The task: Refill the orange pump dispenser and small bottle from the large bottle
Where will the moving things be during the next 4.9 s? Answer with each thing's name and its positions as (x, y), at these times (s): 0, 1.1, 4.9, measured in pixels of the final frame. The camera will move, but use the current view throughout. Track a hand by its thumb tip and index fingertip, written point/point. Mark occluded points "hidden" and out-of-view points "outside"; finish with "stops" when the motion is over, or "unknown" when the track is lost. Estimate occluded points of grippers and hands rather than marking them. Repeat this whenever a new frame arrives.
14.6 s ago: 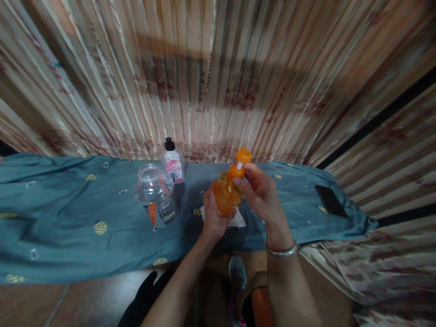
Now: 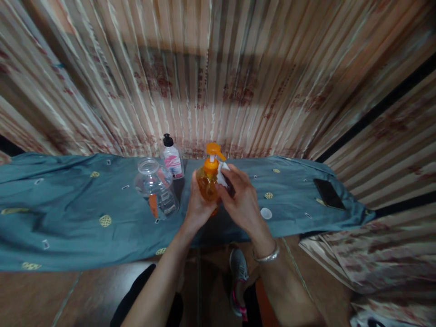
orange pump dispenser bottle: (209, 181) (211, 178) (218, 181)
white tissue: (223, 175) (227, 169) (234, 189)
right hand: (217, 185)/(213, 171) (225, 184)/(218, 166) (234, 198)/(230, 180)

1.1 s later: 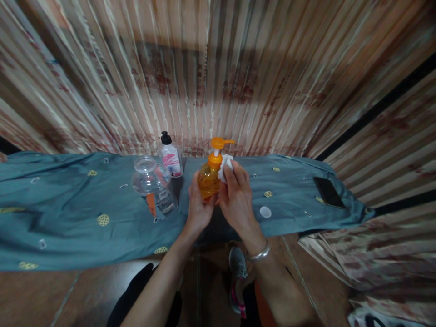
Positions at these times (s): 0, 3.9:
white tissue: (225, 167) (233, 188)
left hand: (215, 191)/(199, 172) (222, 189)/(209, 173)
right hand: (223, 183)/(217, 164) (233, 196)/(229, 179)

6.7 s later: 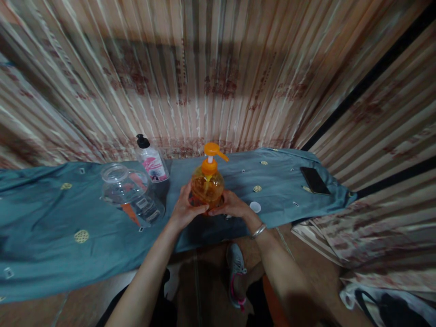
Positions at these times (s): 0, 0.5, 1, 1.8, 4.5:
orange pump dispenser bottle: (207, 185) (198, 187) (189, 184) (181, 176) hidden
white tissue: hidden (222, 216) (219, 200) (206, 210) (200, 205)
right hand: (204, 216)/(205, 200) (206, 215)/(204, 200) (213, 188)/(210, 191) (205, 192)/(203, 201) unknown

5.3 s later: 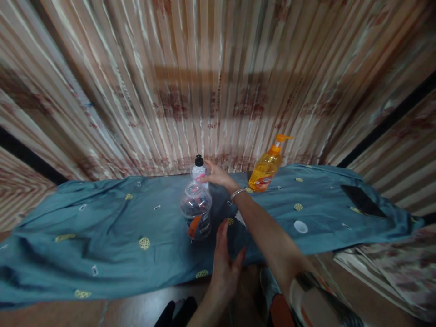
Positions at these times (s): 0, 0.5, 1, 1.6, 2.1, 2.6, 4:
small bottle with pink label and black cap: (200, 175) (239, 191) (239, 214) (243, 224) (241, 225) (240, 225) (245, 218)
white tissue: (240, 218) (240, 218) (240, 218) (240, 218) (256, 225) (259, 231) (260, 229)
left hand: (240, 248)/(228, 223) (240, 241)/(223, 217) (247, 233)/(225, 210) (242, 238)/(229, 226) (240, 240)/(228, 227) (239, 240)/(227, 226) (250, 243)/(225, 213)
right hand: (190, 181)/(196, 161) (230, 188)/(242, 183) (229, 211)/(237, 204) (244, 199)/(241, 201) (253, 211)/(247, 207) (240, 212)/(241, 215) (245, 186)/(242, 188)

